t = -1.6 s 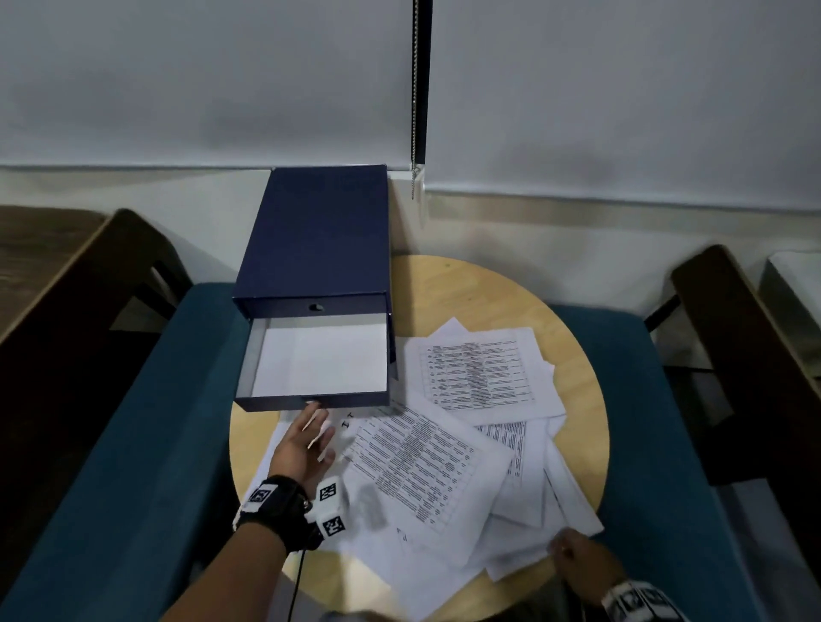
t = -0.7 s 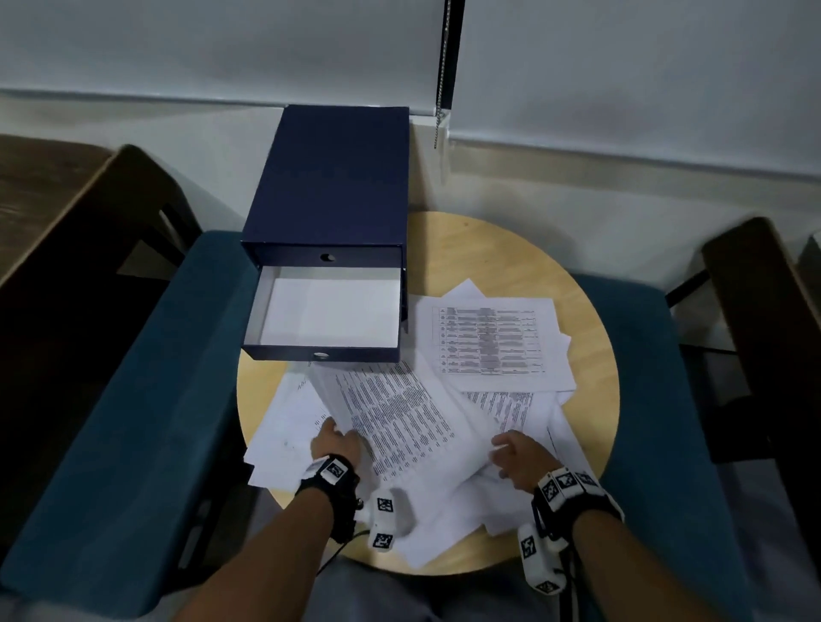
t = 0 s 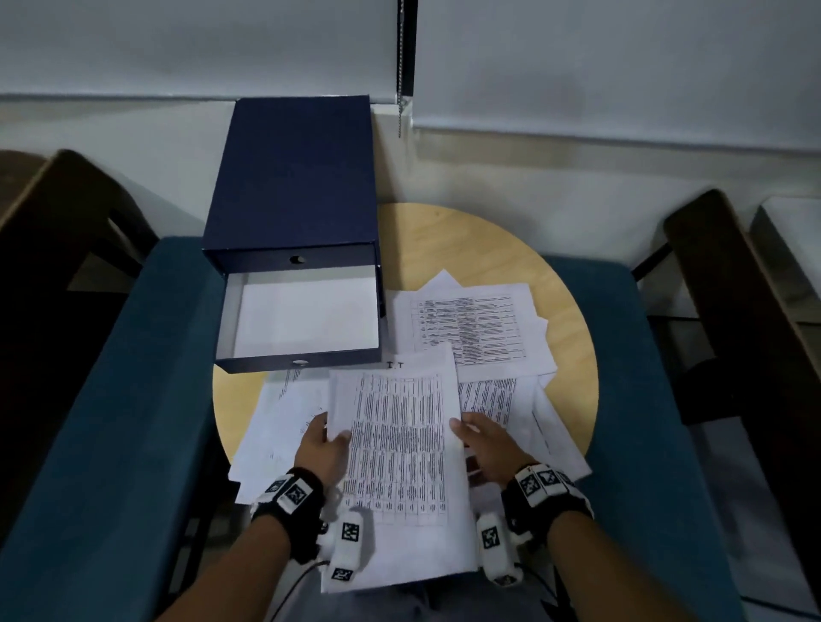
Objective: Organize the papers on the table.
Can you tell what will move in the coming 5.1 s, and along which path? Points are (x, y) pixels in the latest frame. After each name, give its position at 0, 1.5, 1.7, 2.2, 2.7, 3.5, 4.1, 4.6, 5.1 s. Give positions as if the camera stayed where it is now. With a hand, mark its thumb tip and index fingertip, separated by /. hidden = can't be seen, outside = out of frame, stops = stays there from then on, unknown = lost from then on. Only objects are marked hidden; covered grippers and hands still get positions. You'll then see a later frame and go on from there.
printed sheets headed I.T: (398, 462) (423, 416) (424, 414) (408, 418) (408, 420) hidden hidden hidden hidden
printed sheets marked IT: (472, 332) (477, 316) (476, 312) (557, 384) (582, 379) (479, 416) (505, 425) stops
left hand: (346, 428)/(343, 419) (368, 445)/(364, 447) (369, 444)/(364, 437) (358, 437)/(358, 428) (358, 436)/(354, 424) (406, 409)/(393, 398) (420, 421)/(430, 414) (429, 404)/(419, 385) (436, 400)/(419, 384)
right hand: (447, 423)/(451, 420) (507, 359)/(499, 359) (491, 350)/(489, 363) (586, 415)/(593, 416) (596, 414)/(595, 421) (513, 425)/(519, 401) (543, 443)/(544, 430) (545, 450)/(545, 439) (542, 440)/(538, 424)

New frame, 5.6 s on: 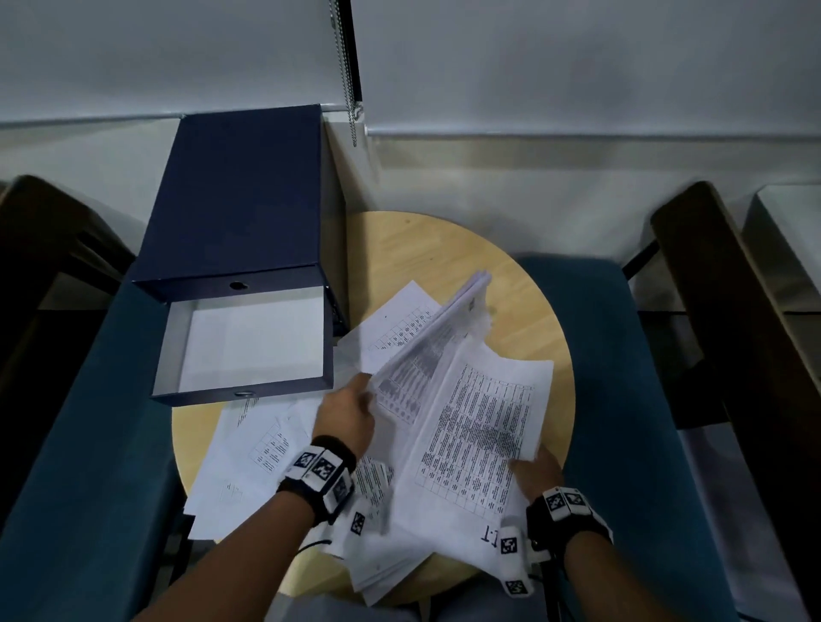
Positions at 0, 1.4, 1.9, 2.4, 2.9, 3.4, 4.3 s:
printed sheets headed ADMIN: (423, 365) (463, 454) (455, 400) (435, 431) (301, 497) (271, 488) (280, 477)
printed sheets headed TASK LIST: (353, 416) (353, 416) (353, 416) (353, 416) (353, 416) (391, 430) (449, 419)
left hand: (362, 394)/(373, 385) (413, 454)/(407, 442) (409, 392)/(405, 370) (417, 417)/(400, 424) (310, 494)/(294, 514) (288, 483)/(279, 498) (302, 473)/(291, 487)
right hand: (513, 463)/(513, 448) (510, 469)/(514, 446) (520, 426)/(524, 406) (502, 436)/(498, 425) (473, 457)/(478, 438) (436, 457)/(463, 445) (535, 435)/(542, 426)

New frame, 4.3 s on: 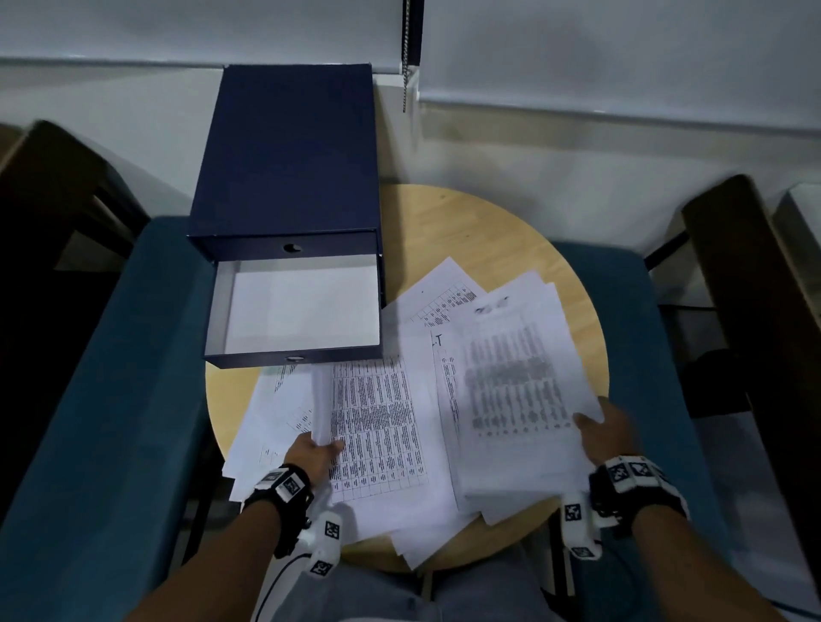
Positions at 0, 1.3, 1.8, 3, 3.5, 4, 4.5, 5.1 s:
sheet with printed table: hidden (502, 413) (503, 412) (412, 430) (403, 432) (403, 431) (372, 441) hidden
printed sheet with large ADMIN heading: hidden hidden hidden (512, 410) (506, 420) (557, 370) (450, 411) (560, 344)
left hand: (342, 441)/(330, 455) (361, 446)/(341, 461) (361, 446)/(336, 462) (376, 442)/(333, 452) (362, 448)/(323, 449) (361, 447)/(319, 442) (385, 451)/(346, 444) (474, 385)/(467, 384)
right hand: (577, 413)/(582, 406) (533, 427)/(558, 412) (531, 428)/(554, 412) (439, 449)/(451, 430) (539, 439)/(565, 428) (605, 408)/(604, 404) (484, 443)/(490, 427) (544, 408)/(552, 392)

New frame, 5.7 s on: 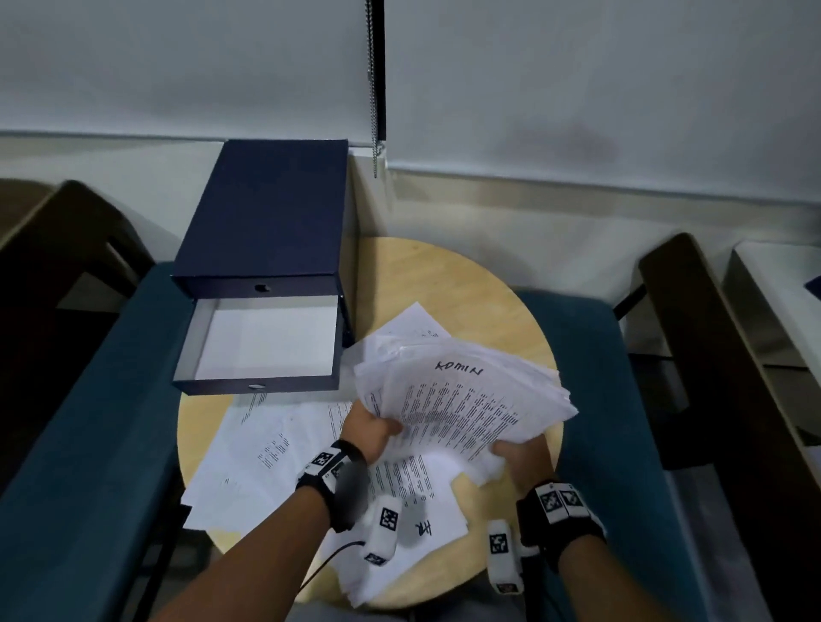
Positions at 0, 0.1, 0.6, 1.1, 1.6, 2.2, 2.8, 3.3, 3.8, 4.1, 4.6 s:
printed sheet with large ADMIN heading: (459, 410) (456, 410) (469, 410) (473, 443) (466, 446) (466, 446) hidden hidden hidden hidden hidden
printed sheets marked HR: (400, 481) (400, 481) (400, 481) (373, 452) (371, 448) (377, 438) (540, 365) (488, 434) (495, 442) (495, 440) (487, 432)
printed sheets with ADMIN in black marker: (410, 327) (410, 327) (410, 327) (410, 327) (410, 327) (410, 327) (410, 327) (410, 327) (448, 350) (448, 347) (466, 320)
left hand: (397, 434)/(401, 407) (398, 440)/(398, 407) (376, 436)/(362, 423) (342, 479)/(318, 474) (342, 472)/(306, 478) (337, 473)/(332, 472) (412, 399)/(405, 386) (415, 442)/(416, 432) (403, 405)/(392, 409) (405, 410)/(386, 401) (398, 375)/(403, 382)
right hand: (492, 449)/(494, 423) (490, 449)/(492, 422) (500, 420)/(501, 402) (506, 454)/(510, 443) (500, 457)/(504, 444) (500, 457)/(503, 443) (502, 458)/(502, 442) (509, 449)/(512, 457) (521, 480)/(543, 464) (525, 478)/(542, 464) (516, 471)/(515, 460)

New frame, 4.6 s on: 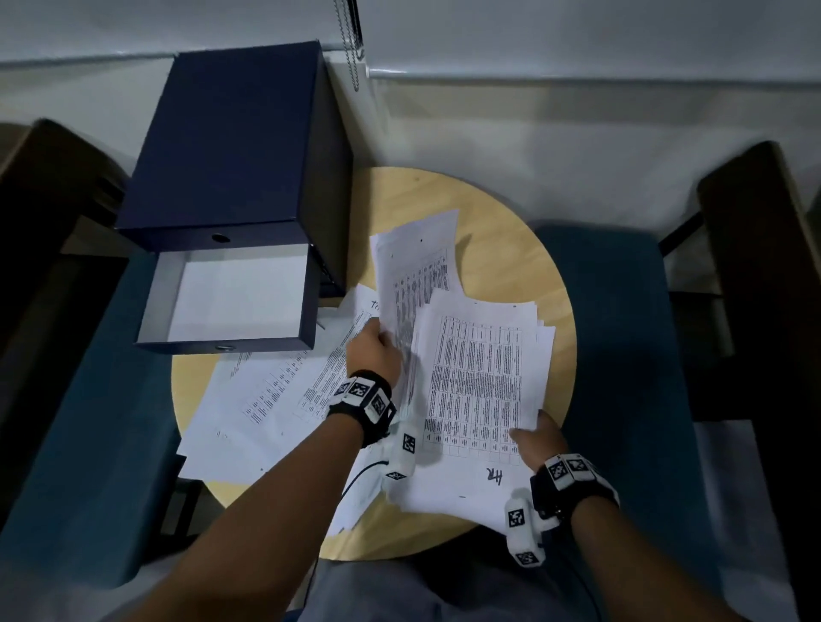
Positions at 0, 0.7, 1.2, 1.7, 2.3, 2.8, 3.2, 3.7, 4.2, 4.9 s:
printed sheets marked HR: (472, 400) (509, 391) (501, 401) hidden hidden hidden hidden hidden hidden hidden
printed sheets with ADMIN in black marker: (417, 285) (411, 349) (415, 412) (479, 406) (482, 420) (463, 421) (457, 420) (480, 438) hidden hidden
printed sheets headed TASKLIST: (333, 378) (333, 378) (333, 378) (333, 378) (333, 378) (347, 390) (348, 390) (406, 359) (472, 429) (485, 412)
left hand: (379, 333)/(384, 341) (349, 313)/(341, 318) (351, 409)/(342, 375) (405, 405)/(386, 373) (386, 402)/(383, 385) (307, 394)/(296, 383) (347, 396)/(355, 374) (404, 320)/(387, 304) (395, 425)/(390, 396) (397, 414)/(388, 389)
right hand: (513, 433)/(515, 420) (511, 428)/(519, 414) (515, 425)/(514, 417) (512, 411)/(512, 408) (516, 435)/(514, 415) (521, 439)/(521, 418) (515, 434)/(515, 419) (513, 427)/(518, 416) (522, 398)/(524, 407) (510, 420)/(528, 412)

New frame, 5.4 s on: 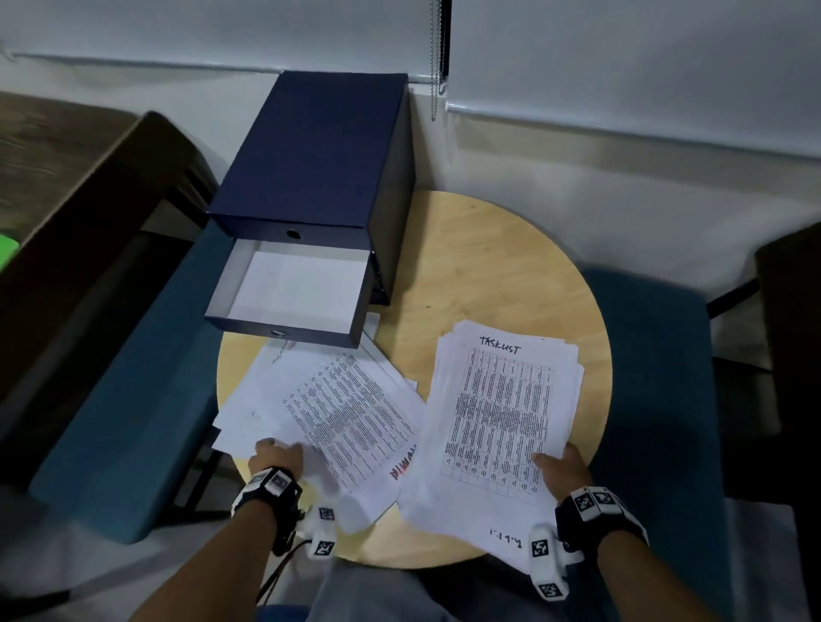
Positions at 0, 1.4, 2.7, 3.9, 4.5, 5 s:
printed sheets with red ADMIN label: (344, 426) (505, 417) (431, 426) (429, 414) (441, 421) (433, 496)
printed sheet marked Hr: (244, 410) (244, 410) (299, 395) (262, 387) (390, 340) (451, 401)
left hand: (298, 448)/(279, 448) (426, 372)/(414, 346) (281, 407)/(239, 384) (338, 391)/(319, 373) (406, 402)/(417, 366) (389, 405)/(395, 407)
right hand: (533, 457)/(546, 451) (532, 437)/(521, 440) (500, 461)/(537, 456) (493, 458)/(539, 453) (489, 458)/(530, 455) (508, 440)/(522, 449)

